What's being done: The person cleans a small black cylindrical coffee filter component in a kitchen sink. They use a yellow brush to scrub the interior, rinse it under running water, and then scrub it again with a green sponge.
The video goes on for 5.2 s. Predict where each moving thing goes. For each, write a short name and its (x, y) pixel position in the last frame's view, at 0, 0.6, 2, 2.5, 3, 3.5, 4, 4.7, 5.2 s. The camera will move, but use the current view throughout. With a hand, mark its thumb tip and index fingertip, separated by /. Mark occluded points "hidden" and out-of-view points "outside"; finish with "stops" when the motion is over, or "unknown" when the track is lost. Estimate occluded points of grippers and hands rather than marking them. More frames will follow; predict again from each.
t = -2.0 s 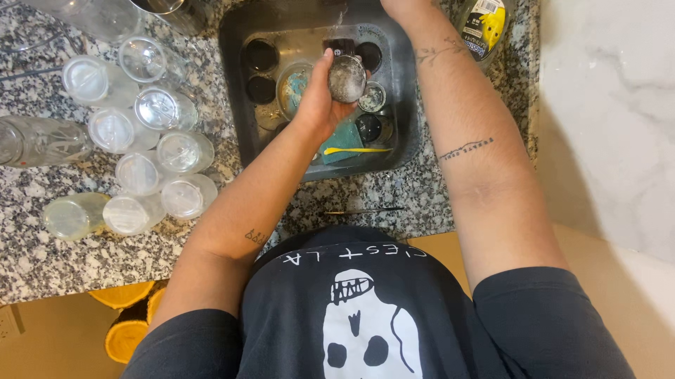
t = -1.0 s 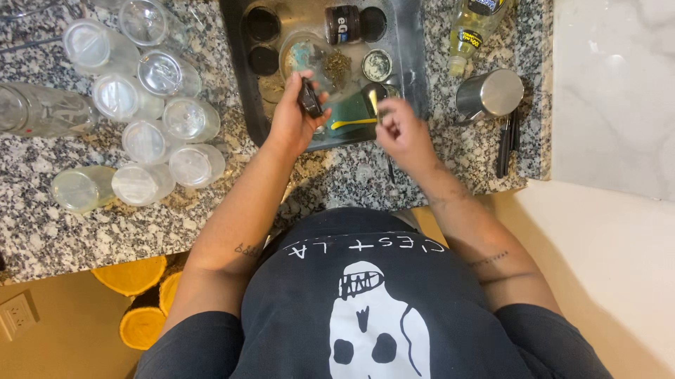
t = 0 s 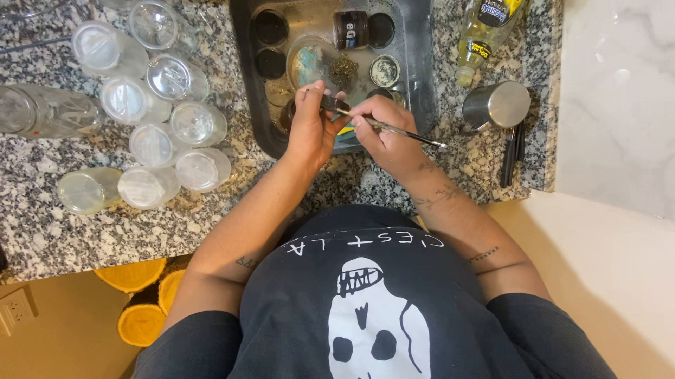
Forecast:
small black cylindrical filter component: (329, 104) (331, 107) (329, 108) (329, 108) (329, 110) (329, 110) (329, 112) (332, 114) (333, 118)
thin black-handled brush with gold tip: (390, 128) (383, 136) (381, 124) (380, 138) (383, 134) (383, 135) (409, 109) (374, 132) (364, 142)
left hand: (319, 85)/(317, 90) (321, 87)/(317, 92) (319, 86)/(316, 91) (319, 88)/(318, 92) (322, 89)/(319, 91) (323, 89)/(322, 93) (317, 92)/(321, 84) (306, 90)/(339, 83) (311, 94)/(342, 89)
right hand: (361, 109)/(351, 109) (349, 116)/(341, 120) (352, 104)/(342, 109) (348, 117)/(338, 125) (353, 112)/(347, 122) (355, 113)/(343, 121) (376, 104)/(372, 104) (357, 119)/(346, 122) (342, 129)/(336, 132)

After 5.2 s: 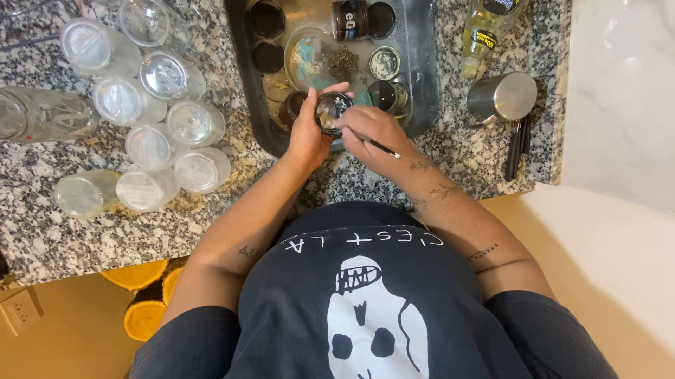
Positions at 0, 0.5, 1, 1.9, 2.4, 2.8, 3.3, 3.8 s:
thin black-handled brush with gold tip: (367, 139) (373, 136) (370, 140) (363, 145) (381, 121) (382, 125) (377, 135) (371, 141)
right hand: (344, 126)/(338, 129) (348, 127)/(346, 133) (355, 119)/(345, 110) (345, 122)/(337, 120) (353, 111)/(356, 124) (359, 109)/(354, 117) (352, 121)/(349, 133) (349, 130)/(346, 137)

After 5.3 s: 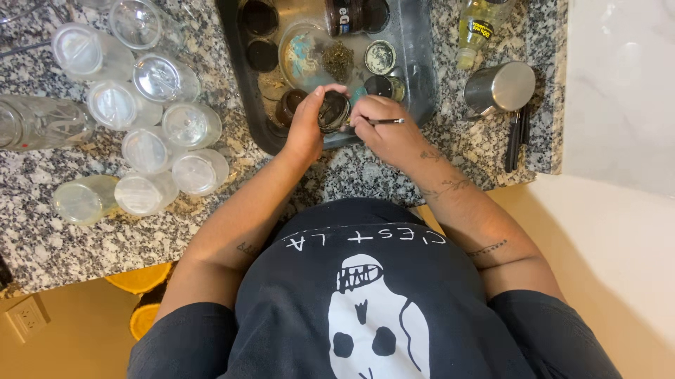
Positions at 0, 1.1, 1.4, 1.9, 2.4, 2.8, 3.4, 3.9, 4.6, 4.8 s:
small black cylindrical filter component: (333, 111) (356, 54) (354, 33) (351, 18) (346, 28) (352, 45) (358, 15) (323, 69) (341, 72) (339, 75)
thin black-handled brush with gold tip: (376, 121) outside outside outside outside (420, 21) (446, 24) (408, 73) (372, 69) (370, 69)
left hand: (320, 89)/(341, 89) (337, 21)/(365, 22) outside outside outside/(348, 7) (333, 18)/(355, 26) outside (303, 49)/(322, 35) (332, 54)/(348, 47) (318, 54)/(346, 46)
right hand: (354, 116)/(356, 124) outside outside outside outside (399, 13)/(398, 18) (435, 12)/(425, 13) (382, 67)/(377, 57) (355, 84)/(353, 88) (356, 79)/(354, 82)

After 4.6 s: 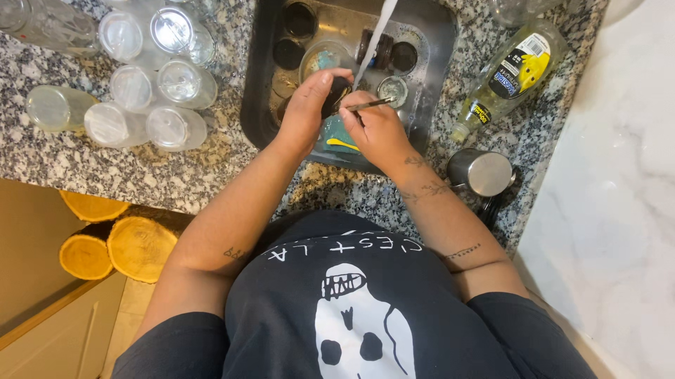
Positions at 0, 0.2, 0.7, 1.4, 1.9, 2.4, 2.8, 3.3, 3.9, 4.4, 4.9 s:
small black cylindrical filter component: (334, 95) (333, 96) (321, 96) (316, 93) (315, 89) (309, 91) (324, 115) (309, 95) (324, 103) (316, 98) (311, 96)
thin black-handled brush with gold tip: (365, 104) (362, 103) (365, 102) (352, 98) (369, 97) (355, 100) (344, 103) (357, 105) (343, 117) (357, 109) (361, 110)
left hand: (330, 75)/(350, 76) (318, 70)/(349, 75) (299, 71)/(331, 72) (291, 70)/(326, 71) (286, 66)/(321, 61) (281, 66)/(320, 66) (302, 77)/(351, 83) (273, 77)/(313, 71) (319, 84)/(332, 77) (296, 85)/(321, 76) (288, 83)/(316, 75)
right hand: (344, 110)/(343, 114) (346, 106)/(345, 108) (343, 106)/(340, 107) (322, 105)/(318, 110) (336, 105)/(334, 112) (329, 106)/(328, 114) (329, 115)/(328, 117) (334, 107)/(329, 105) (327, 118)/(328, 122) (334, 110)/(330, 120) (332, 109)/(330, 115)

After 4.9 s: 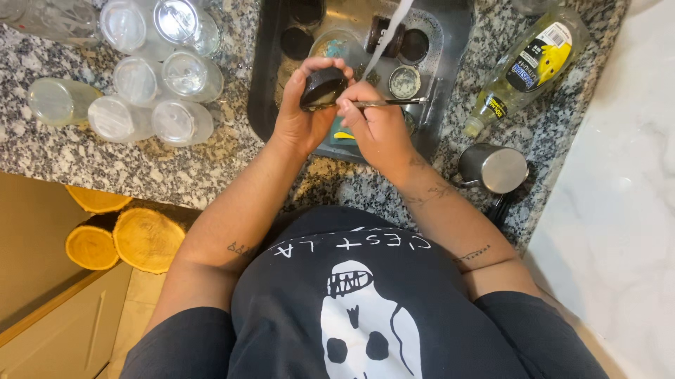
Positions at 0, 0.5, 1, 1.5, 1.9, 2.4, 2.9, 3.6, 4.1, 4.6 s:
small black cylindrical filter component: (323, 88) (324, 91) (326, 92) (304, 91) (310, 96) (326, 88) (332, 85) (364, 83) (347, 85) (347, 95)
thin black-handled brush with gold tip: (374, 103) (371, 96) (380, 101) (367, 122) (359, 135) (351, 147) stops
brownish metal scouring pad: hidden hidden hidden (367, 79) (353, 65) (341, 80) (334, 83) (382, 72) (365, 73) (377, 77)
left hand: (299, 75)/(328, 66) (300, 76)/(330, 66) (295, 63)/(343, 57) (312, 83)/(299, 59) (293, 71)/(321, 70) (314, 68)/(332, 57) (321, 62)/(342, 50) (363, 59)/(363, 63) (343, 65)/(347, 65) (343, 78)/(345, 73)
right hand: (345, 102)/(342, 108) (342, 99)/(338, 106) (361, 92)/(344, 84) (359, 146)/(364, 149) (347, 83)/(364, 76) (342, 92)/(354, 84) (332, 82)/(339, 73) (393, 88)/(395, 83) (354, 84)/(366, 88) (369, 82)/(384, 93)

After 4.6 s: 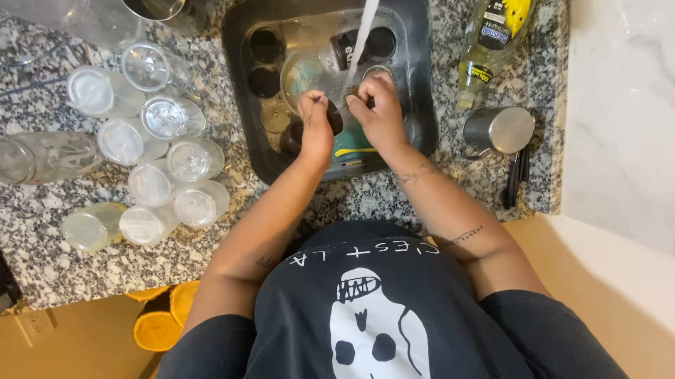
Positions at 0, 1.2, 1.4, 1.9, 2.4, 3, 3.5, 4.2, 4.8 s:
small black cylindrical filter component: (332, 117) (326, 115) (325, 108) (341, 88) (358, 80) (340, 71) (336, 100) stops
brownish metal scouring pad: (359, 100) (337, 118) (337, 122) (374, 103) (373, 95) (373, 85) hidden hidden hidden
left hand: (323, 103)/(322, 98) (319, 102)/(322, 96) (313, 99)/(316, 91) (329, 69)/(330, 62) (350, 59)/(354, 49) (333, 53)/(330, 46) (326, 84)/(328, 80) (325, 86)/(327, 80) (321, 80)/(332, 76)
right hand: (349, 98)/(367, 103) (331, 118)/(349, 128) (331, 124)/(351, 131) (381, 95)/(381, 89) (366, 57)/(357, 51) (380, 71)/(362, 61) (342, 87)/(340, 98) (344, 107)/(340, 115) (344, 94)/(333, 109)

